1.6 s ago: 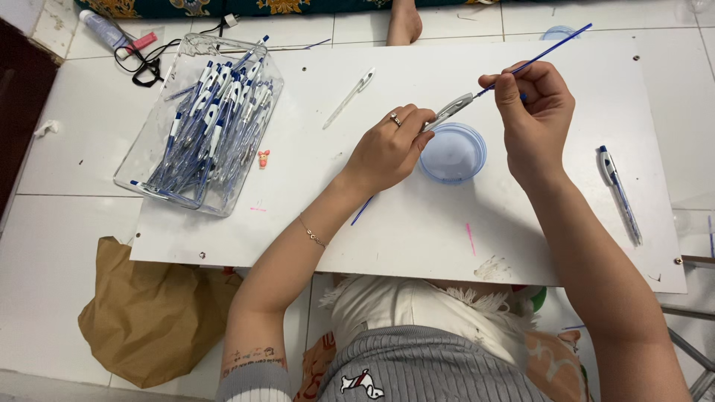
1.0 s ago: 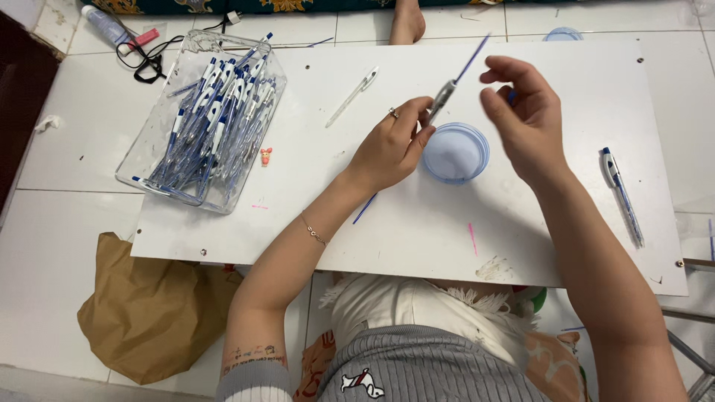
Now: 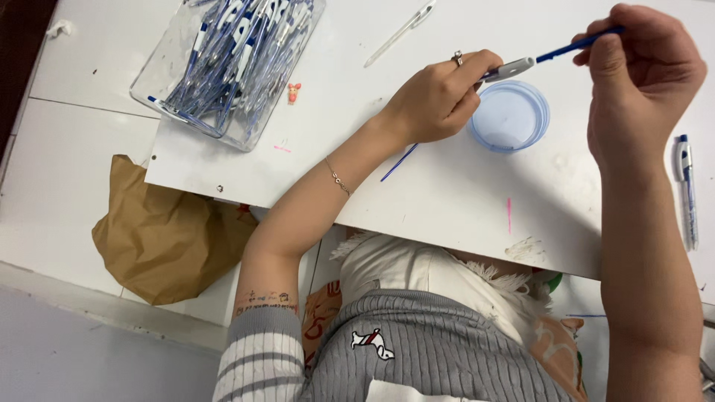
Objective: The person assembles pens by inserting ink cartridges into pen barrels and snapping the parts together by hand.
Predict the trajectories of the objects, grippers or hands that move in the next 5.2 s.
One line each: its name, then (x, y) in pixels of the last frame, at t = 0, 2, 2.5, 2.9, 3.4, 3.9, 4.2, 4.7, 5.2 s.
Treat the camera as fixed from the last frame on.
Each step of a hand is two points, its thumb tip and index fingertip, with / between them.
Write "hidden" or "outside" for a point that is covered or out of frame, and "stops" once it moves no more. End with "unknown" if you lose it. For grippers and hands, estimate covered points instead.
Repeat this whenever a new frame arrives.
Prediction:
clear pen barrel with white grip: (492, 75) (474, 15) hidden hidden hidden hidden hidden hidden hidden
clear pen barrel with white grip: (401, 32) (401, 32) (401, 32) (401, 32) (401, 32) (414, 19) (404, 26) (410, 34) (431, 24)
blue ink cartridge: (404, 157) (404, 157) (404, 157) (404, 157) hidden hidden hidden hidden (404, 28)
blue pen plunger: hidden hidden hidden (611, 71) (596, 67) (631, 49) (552, 130) (513, 134) (512, 139)
left hand: (464, 90)/(494, 74) (426, 41)/(441, 22) unknown
right hand: (602, 28)/(617, 14) (515, 80)/(531, 38) (530, 81)/(532, 64) (602, 72)/(627, 47) (607, 79)/(606, 73) (619, 74)/(604, 56) (522, 154)/(514, 137) (503, 157)/(510, 150) (501, 156)/(523, 152)

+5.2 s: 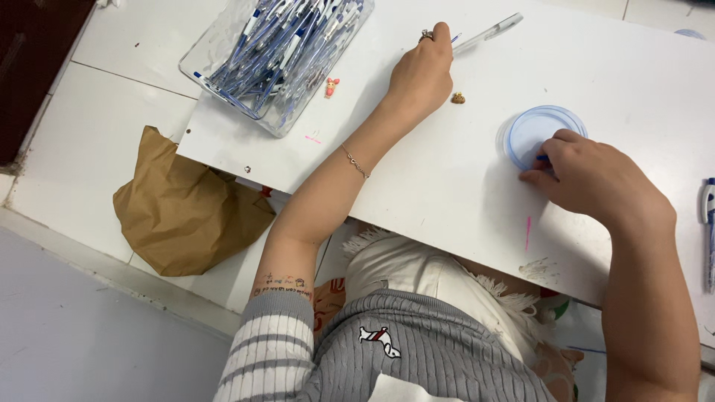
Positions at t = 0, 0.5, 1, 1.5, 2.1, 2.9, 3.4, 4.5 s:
clear pen barrel with white grip: (475, 40) (512, 26) (574, 61) (587, 79) (586, 87) (578, 75) (567, 76) (544, 76)
blue ink cartridge: (454, 40) (474, 42) (512, 89) (522, 108) (525, 113) (523, 104) (514, 112) (697, 61)
blue pen plunger: (543, 159) (573, 127) (635, 100) (625, 123) (601, 129) (562, 143) (542, 145) (670, 121)
small metal spring: hidden hidden (579, 98) (561, 94) hidden hidden hidden (629, 60)
round blue plastic dish: (545, 140) (544, 119) (536, 144) stops
left hand: (423, 68)/(440, 52) (480, 55)/(473, 52) (525, 97)/(509, 93) (530, 113)/(524, 116) (524, 119)/(526, 105) (514, 114)/(529, 87) (509, 114)/(531, 82) (465, 100)/(516, 85)
right hand: (530, 174)/(551, 173) (542, 147)/(544, 132) (583, 84)/(582, 89) (577, 80)/(570, 87) (557, 92)/(553, 100) (511, 119)/(513, 114) (499, 121)/(505, 117) (689, 59)/(665, 57)

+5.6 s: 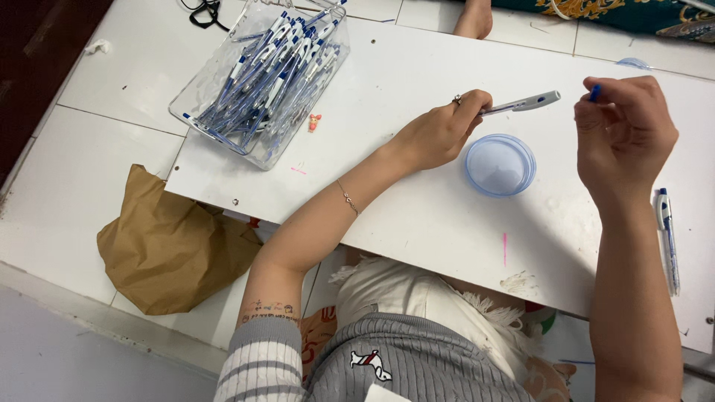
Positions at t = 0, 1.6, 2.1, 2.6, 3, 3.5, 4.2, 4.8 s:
clear pen barrel with white grip: (505, 107) (508, 102) (512, 86) hidden hidden hidden hidden hidden
blue pen plunger: (594, 94) (558, 114) (563, 93) hidden hidden hidden hidden hidden
assembled blue and white pen: (668, 241) (668, 241) (668, 241) (668, 241) (651, 229) (642, 230) stops
left hand: (473, 119)/(484, 111) (444, 86)/(469, 91) (441, 81)/(469, 67) (221, 93)/(226, 89) (244, 89)/(235, 85) (287, 47)/outside (312, 34)/(291, 6) (298, 10)/(298, 29)
right hand: (585, 98)/(590, 83) (558, 109)/(563, 114) (556, 110)/(568, 98) (637, 228)/(681, 235) (647, 232)/(654, 230) (642, 233)/(649, 228) stops

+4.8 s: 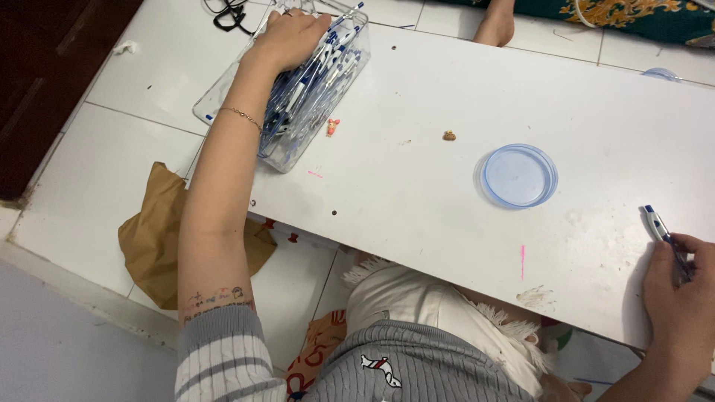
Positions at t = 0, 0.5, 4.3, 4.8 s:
bunch of blue and white pens: hidden (318, 59) (303, 61) (301, 57)
left hand: (322, 14)/(321, 33) (307, 25)/(294, 48) (296, 78)/(279, 65) (290, 75)/(270, 66)

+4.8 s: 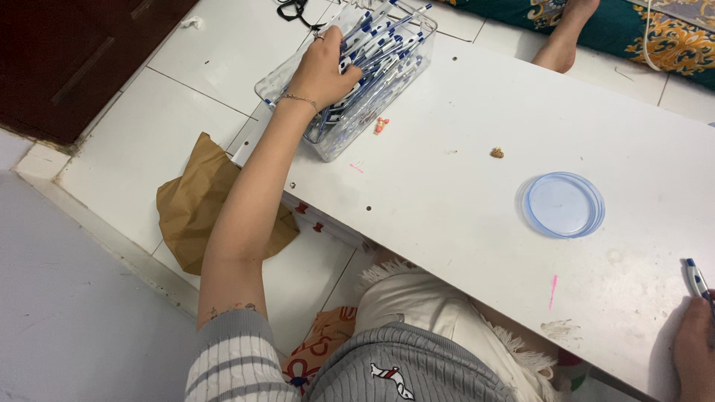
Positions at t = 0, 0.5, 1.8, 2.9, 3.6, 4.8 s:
round blue plastic dish: (563, 204) (563, 204) (563, 204) (579, 198) (687, 196) outside
assembled blue and white pen: hidden (703, 216) (567, 48) (562, 206) (681, 193) outside
bunch of blue and white pens: (363, 54) (364, 53) hidden (446, 122) (445, 129) (445, 129)
clear pen barrel with white grip: hidden hidden hidden (300, 236) (309, 247) (601, 99)
left hand: (353, 69)/(337, 57) (345, 64)/(336, 49) (467, 27)/(457, 37) (472, 122)/(431, 84) (306, 255)/(294, 253) (614, 164)/(625, 103)

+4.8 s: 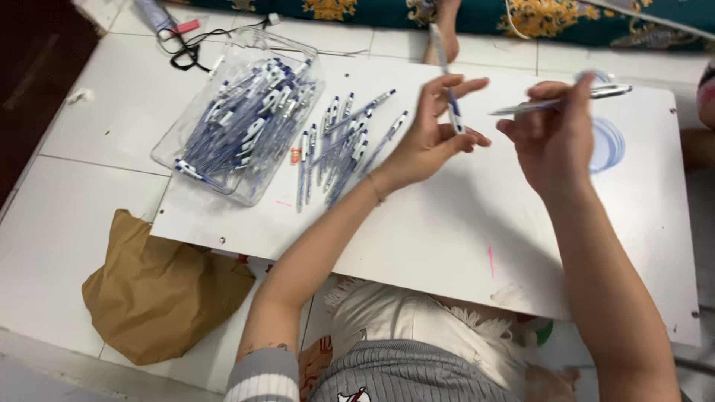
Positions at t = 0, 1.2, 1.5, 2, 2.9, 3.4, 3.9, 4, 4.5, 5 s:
assembled blue and white pen: (562, 102) (547, 128) (474, 152) (459, 152) (448, 172) (454, 172) (465, 161) (468, 160) (678, 109) (556, 121)
clear pen barrel with white grip: (447, 80) (417, 75) (421, 73) (415, 74) (401, 65) (359, 50) (404, 65) (378, 58) (571, 87) (511, 90)
blue ink cartridge: hidden hidden hidden hidden (428, 128) (423, 127) (441, 124) (440, 124) (676, 54) (557, 64)
left hand: (474, 134)/(460, 81) (464, 132)/(435, 73) (452, 117)/(438, 85) (441, 107)/(424, 71) (428, 104)/(406, 76) (391, 74)/(365, 44) (424, 90)/(430, 94) (408, 82)/(412, 84) (572, 129)/(560, 135) (525, 120)/(526, 136)
right hand: (585, 75)/(532, 95) (520, 112)/(493, 129) (462, 141)/(453, 137) (459, 157)/(446, 151) (455, 174)/(432, 149) (458, 177)/(445, 170) (466, 159)/(455, 157) (475, 161)/(462, 151) (657, 74)/(624, 81) (536, 96)/(525, 99)

